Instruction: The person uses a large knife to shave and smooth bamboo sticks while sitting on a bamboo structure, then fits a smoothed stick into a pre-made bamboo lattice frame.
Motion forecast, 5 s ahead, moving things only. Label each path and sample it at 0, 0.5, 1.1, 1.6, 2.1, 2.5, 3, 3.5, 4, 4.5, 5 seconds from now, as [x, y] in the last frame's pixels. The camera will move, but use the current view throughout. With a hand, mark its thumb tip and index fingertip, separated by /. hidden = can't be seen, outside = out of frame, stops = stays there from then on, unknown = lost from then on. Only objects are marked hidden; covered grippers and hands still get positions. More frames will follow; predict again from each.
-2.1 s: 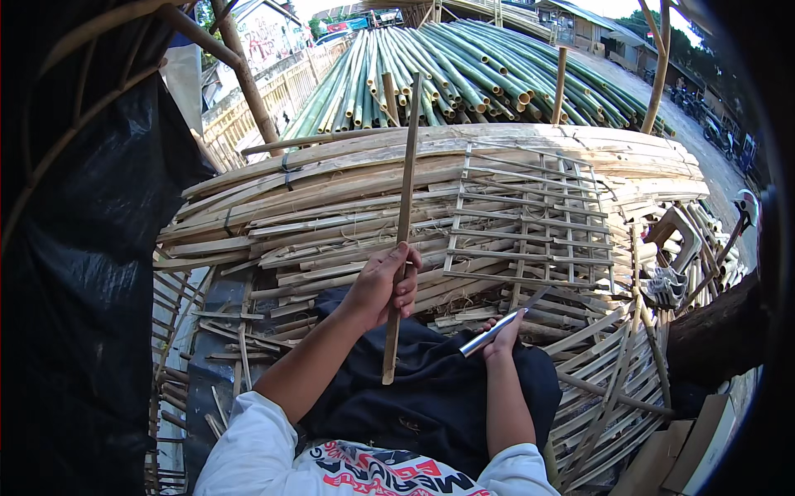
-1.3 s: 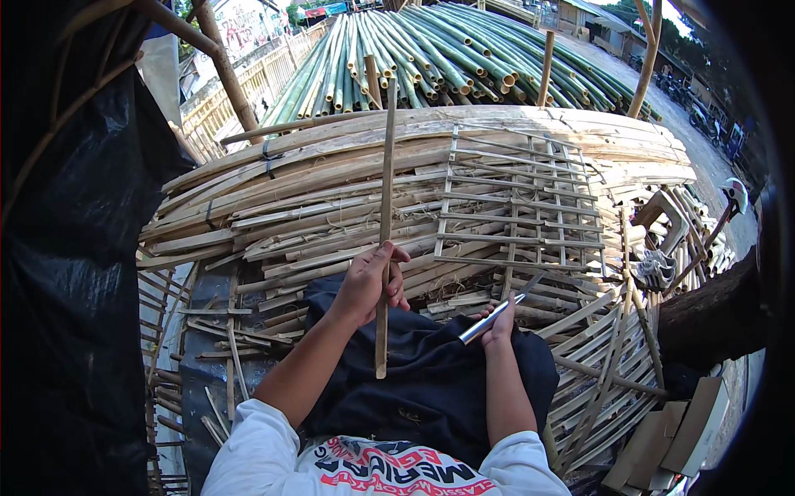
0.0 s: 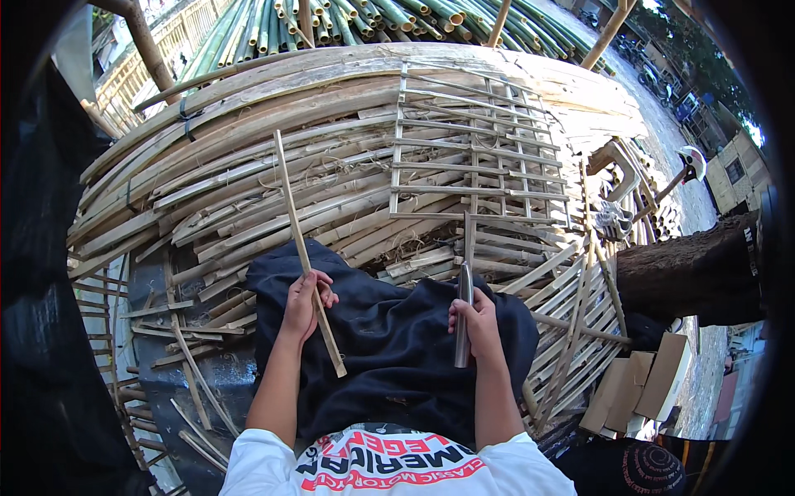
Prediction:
flat bamboo stick: [303, 255] [238, 309] [334, 254] [451, 236] [523, 246] [494, 259] [402, 264] [345, 396] [323, 405] [295, 387] [296, 387]
large knife with metal handle: [466, 285] [325, 231] [409, 333] [496, 348] [524, 346] [531, 344] [519, 340] [487, 321] [465, 297] [365, 339] [367, 333]
left hand: [311, 271]/[328, 281] [263, 347]/[272, 361] [354, 299]/[354, 315] [466, 277]/[454, 295] [529, 287]/[513, 296] [503, 266]/[496, 282] [421, 278]/[431, 274] [369, 418]/[369, 409] [327, 410]/[314, 408] [296, 390]/[291, 401] [299, 388]/[294, 398]
right hand: [454, 302]/[456, 291] [327, 253]/[328, 243] [382, 383]/[394, 361] [454, 386]/[472, 365] [495, 375]/[504, 358] [500, 369]/[510, 353] [474, 363]/[496, 345] [447, 335]/[466, 321] [425, 313]/[442, 300] [365, 357]/[381, 338] [371, 348]/[387, 331]

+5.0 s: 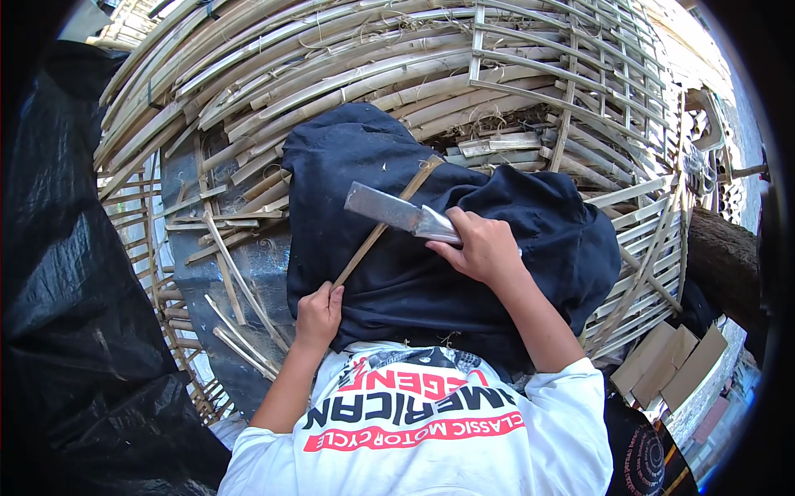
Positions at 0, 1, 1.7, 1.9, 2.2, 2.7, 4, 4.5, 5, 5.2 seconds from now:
flat bamboo stick: [338, 283] [347, 271] [347, 266] [347, 263] [346, 266] [347, 263] [342, 264] stops
large knife with metal handle: [430, 223] [452, 210] [459, 196] [484, 175] [477, 174] [499, 157] [491, 200] [497, 197] [509, 189] [499, 194]
left hand: [341, 285]/[334, 295] [349, 275]/[339, 292] [347, 269]/[334, 291] [348, 268]/[336, 290] [347, 269]/[336, 289] [348, 268]/[340, 288] [340, 270]/[326, 290] stops
right hand: [433, 244]/[455, 223] [454, 229]/[481, 215] [456, 206]/[481, 196] [471, 195]/[502, 187] [462, 206]/[489, 190] [497, 169]/[521, 166] [518, 191]/[482, 214] [521, 193]/[484, 213] [523, 190]/[485, 211] [514, 193]/[482, 215]

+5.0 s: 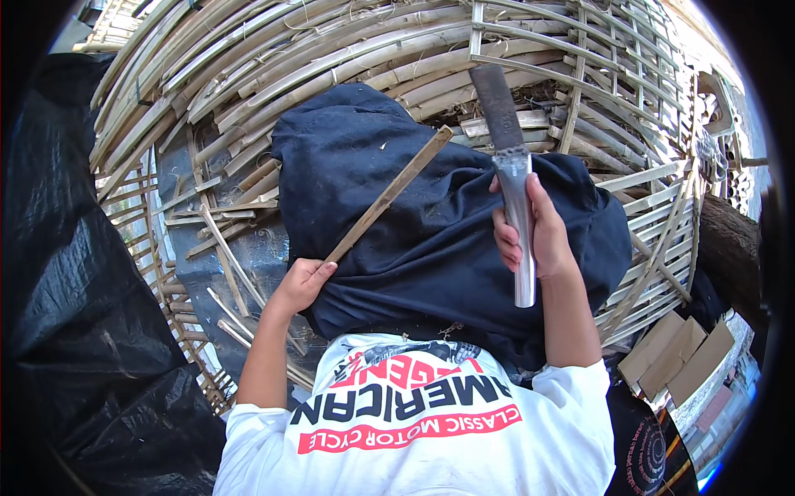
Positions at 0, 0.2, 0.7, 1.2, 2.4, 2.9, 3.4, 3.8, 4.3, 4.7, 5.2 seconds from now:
flat bamboo stick: [334, 257] [333, 258] [332, 260] [173, 259] [182, 349] [175, 363] [183, 360] [185, 361] [227, 310] [239, 298] [245, 295]
large knife with metal handle: [513, 174] [502, 179] [432, 228] [426, 216] [171, 287] [257, 329] [264, 340] [272, 341] [272, 355] [268, 359] [276, 353]
left hand: [335, 264]/[321, 284] [334, 263]/[319, 283] [332, 266]/[320, 286] [205, 255]/[220, 256] [203, 372]/[164, 349] [196, 359]/[167, 361] [206, 356]/[173, 359] [209, 353]/[175, 358] [229, 319]/[231, 285] [235, 306]/[245, 285] [237, 305]/[251, 283]
right hand: [529, 175]/[488, 198] [519, 178]/[484, 201] [451, 227]/[434, 240] [414, 245]/[415, 233] [192, 353]/[177, 297] [266, 364]/[249, 334] [280, 368]/[262, 347] [292, 363]/[270, 347] [293, 370]/[274, 358] [296, 373]/[273, 360] [301, 368]/[281, 358]

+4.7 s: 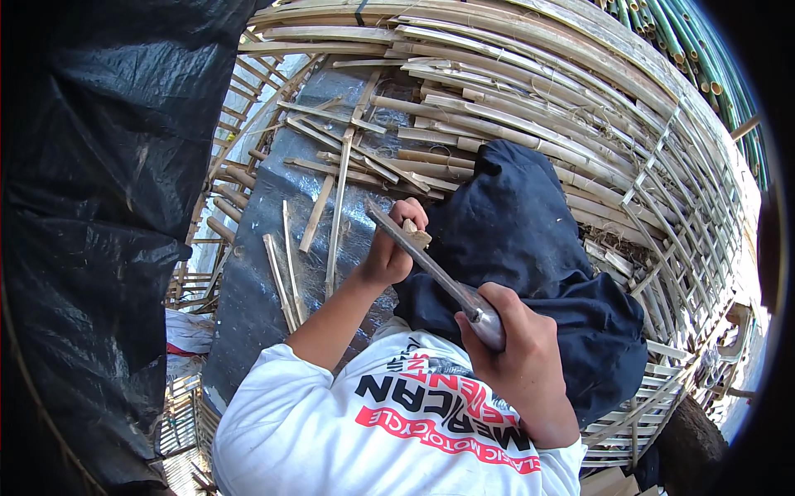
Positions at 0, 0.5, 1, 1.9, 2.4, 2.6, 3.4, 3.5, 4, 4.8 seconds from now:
flat bamboo stick: [411, 231] [421, 232] [413, 207] [435, 190] [433, 189] [439, 188] [666, 247] [683, 250] [619, 237] [462, 255]
large knife with metal handle: [460, 294] [473, 293] [471, 263] [519, 214] [515, 218] [520, 220] [734, 360] hidden [698, 318] [559, 281]
left hand: [413, 233]/[417, 225] [421, 234]/[423, 228] [421, 216]/[420, 215] [439, 200]/[440, 191] [440, 203]/[438, 201] [445, 203]/[441, 203] [674, 273]/[667, 248] [690, 271]/[683, 246] [655, 266]/[620, 253] [493, 242]/[471, 261]
right hand: [467, 321]/[481, 296] [478, 319]/[490, 298] [482, 300]/[492, 279] [537, 267]/[541, 232] [525, 268]/[536, 241] [525, 272]/[538, 245] [700, 343]/[706, 343] [716, 349]/[720, 348] [669, 323]/[674, 323] [556, 298]/[572, 279]

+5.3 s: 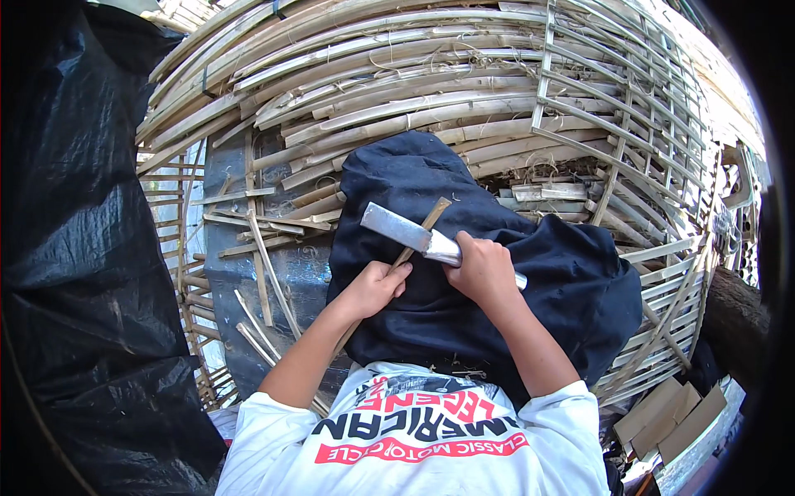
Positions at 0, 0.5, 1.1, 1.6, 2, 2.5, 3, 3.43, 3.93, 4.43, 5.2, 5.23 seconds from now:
flat bamboo stick: [373, 295] [376, 295] [376, 295] [379, 292] [379, 289] [379, 286] [366, 290] [370, 282] stops
large knife with metal handle: [440, 248] [453, 240] [455, 242] [455, 235] [480, 208] [488, 220] [481, 250] [508, 234] [503, 236] [498, 236] [483, 242] [485, 238]
left hand: [413, 263]/[396, 292] [409, 262]/[398, 293] [409, 259]/[404, 292] [412, 254]/[406, 287] [414, 251]/[412, 285] [414, 255]/[411, 289] [416, 286]/[378, 280] [410, 293]/[376, 276] [405, 294]/[372, 273] stops
right hand: [456, 259]/[467, 251] [478, 252]/[483, 243] [483, 244]/[487, 234] [485, 234]/[488, 223] [495, 221]/[499, 211] [481, 239]/[491, 233] [490, 247]/[485, 265] [499, 244]/[492, 260] [502, 241]/[489, 253] [506, 236]/[492, 249] [487, 243]/[476, 257] [491, 240]/[478, 254]

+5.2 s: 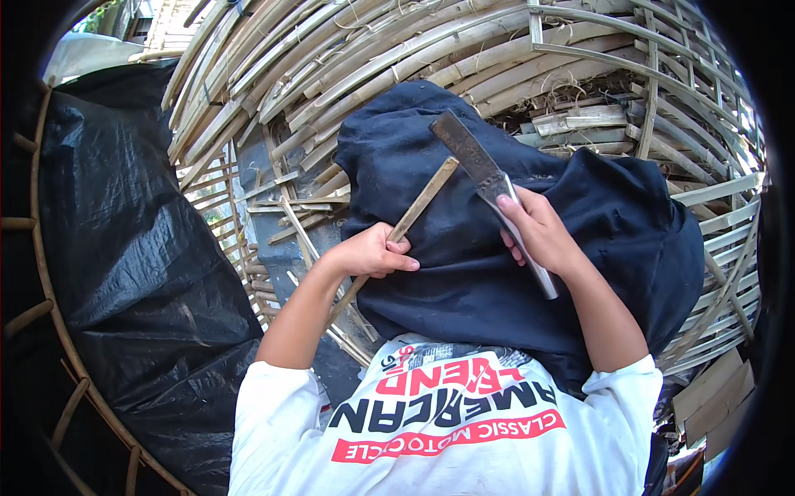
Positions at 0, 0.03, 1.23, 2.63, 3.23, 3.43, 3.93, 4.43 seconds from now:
flat bamboo stick: [383, 250] [384, 248] [383, 249] [386, 245] [391, 249] [391, 246] [394, 244] [398, 244]
large knife with metal handle: [497, 192] [498, 188] [485, 178] [484, 161] [485, 154] [483, 157] [497, 155] [495, 150]
left hand: [416, 266]/[381, 245] [417, 265]/[382, 244] [423, 240]/[387, 243] [426, 240]/[389, 239] [425, 208]/[395, 235] [425, 206]/[395, 234] [433, 210]/[400, 233] [430, 203]/[412, 236]
right hand: [500, 194]/[494, 210] [503, 190]/[495, 207] [478, 203]/[494, 173] [474, 184]/[496, 164] [473, 178]/[500, 159] [473, 183]/[500, 162] [483, 179]/[514, 163] [486, 169]/[517, 153]

